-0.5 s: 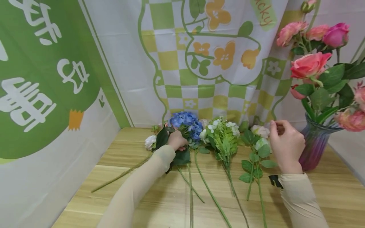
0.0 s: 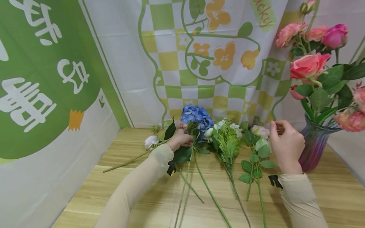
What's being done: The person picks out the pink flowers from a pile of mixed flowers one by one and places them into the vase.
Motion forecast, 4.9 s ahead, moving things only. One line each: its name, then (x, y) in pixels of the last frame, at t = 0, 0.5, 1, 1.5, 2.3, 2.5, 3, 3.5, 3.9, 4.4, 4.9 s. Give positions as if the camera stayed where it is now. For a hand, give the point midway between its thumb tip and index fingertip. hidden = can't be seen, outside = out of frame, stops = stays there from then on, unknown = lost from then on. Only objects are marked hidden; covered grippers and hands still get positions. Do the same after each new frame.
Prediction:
pink peony stem with bud: (184, 129) (190, 146) (192, 146) (190, 148) (187, 150) (184, 151) (190, 147) (194, 143) (199, 138) (206, 133) (210, 128)
blue hydrangea stem: (196, 118) (196, 120) (194, 121) (195, 120) (196, 122) (196, 123) (197, 118) (201, 113) (206, 113) (210, 106) (212, 114)
left hand: (187, 136) (186, 138) (187, 142) (184, 137) (183, 141) (183, 141) (184, 138) (185, 134) (189, 138) (192, 140) (195, 135)

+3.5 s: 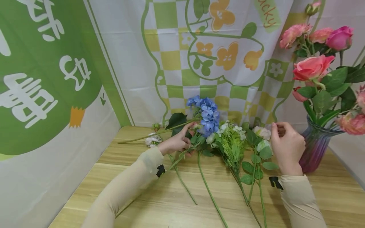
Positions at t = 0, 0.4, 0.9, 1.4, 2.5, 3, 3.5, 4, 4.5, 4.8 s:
pink peony stem with bud: (195, 142) (201, 138) (207, 133) (211, 128) (210, 94) (199, 94) (195, 96) (187, 90) (188, 97) (191, 100)
blue hydrangea stem: (206, 112) (211, 113) (216, 106) (217, 114) stops
left hand: (187, 133) (191, 138) (193, 140) (197, 135) (204, 104) (197, 104) (196, 106) (188, 100) (195, 104) (197, 105)
right hand: (267, 123) (266, 124) (265, 124) (262, 125) (255, 126) (251, 127) (243, 119) (237, 115) (225, 121) (223, 123)

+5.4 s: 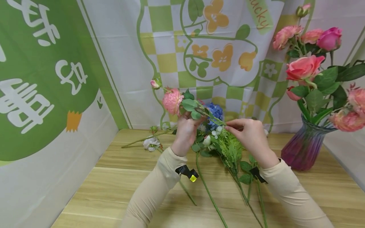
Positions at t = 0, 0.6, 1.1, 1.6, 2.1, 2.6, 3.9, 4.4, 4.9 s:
pink peony stem with bud: (191, 106) (194, 108) (204, 94) (229, 76) (249, 53) (281, 33) (279, 27) (292, 29) (304, 31)
left hand: (196, 109) (199, 112) (198, 116) (182, 126) (169, 134) (161, 131) (158, 132) stops
right hand: (219, 126) (220, 126) (229, 117) (247, 104) (262, 90) (284, 74) (277, 43) unknown

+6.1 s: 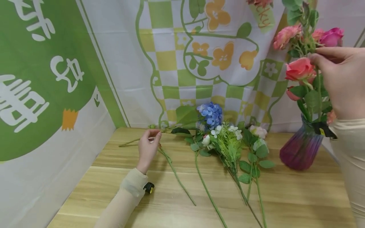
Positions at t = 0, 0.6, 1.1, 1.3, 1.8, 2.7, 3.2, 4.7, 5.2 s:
pink peony stem with bud: (306, 35) (299, 41) (306, 47) (315, 49) (331, 49) (311, 50) (296, 59) (306, 66) (339, 43)
right hand: (306, 51) (303, 70) (310, 81) (315, 85) (325, 86) (312, 84) (314, 86) (303, 90) (324, 80)

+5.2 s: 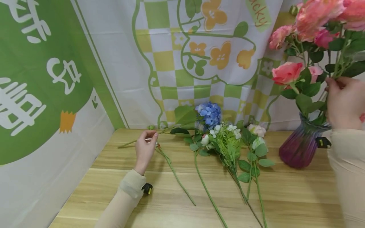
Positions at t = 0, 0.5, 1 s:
pink peony stem with bud: (336, 41) (348, 37) (342, 37)
right hand: (322, 79) (325, 72) (319, 74)

